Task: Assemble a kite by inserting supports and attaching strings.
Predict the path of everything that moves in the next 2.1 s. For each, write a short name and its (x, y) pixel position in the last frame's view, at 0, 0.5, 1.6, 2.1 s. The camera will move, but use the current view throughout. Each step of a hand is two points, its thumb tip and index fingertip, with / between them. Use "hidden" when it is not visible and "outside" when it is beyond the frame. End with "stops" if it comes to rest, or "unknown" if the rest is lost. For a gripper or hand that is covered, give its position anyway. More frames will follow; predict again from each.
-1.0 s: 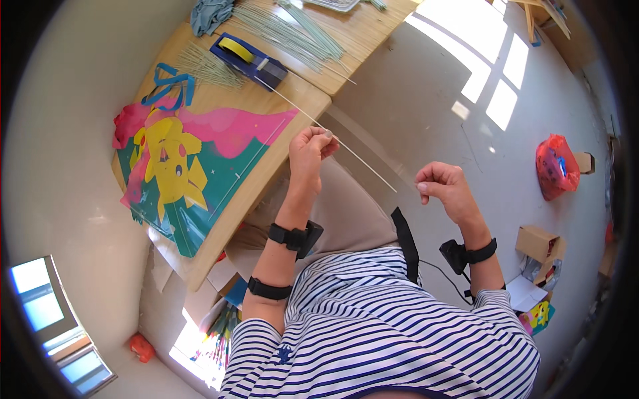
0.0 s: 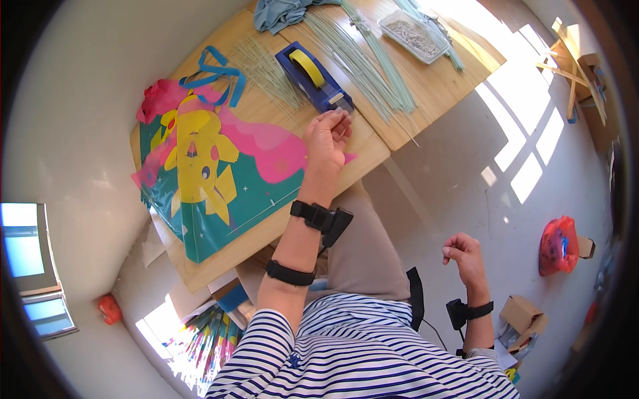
clear tape strip: (401, 184) (401, 181) (277, 249) (249, 266)
left hand: (337, 111)/(333, 111) (335, 103)/(331, 103) (173, 265)/(171, 262) (183, 291)/(172, 284)
right hand: (447, 250)/(447, 249) (443, 246)/(444, 246) (399, 232)/(398, 232) (364, 217)/(359, 216)

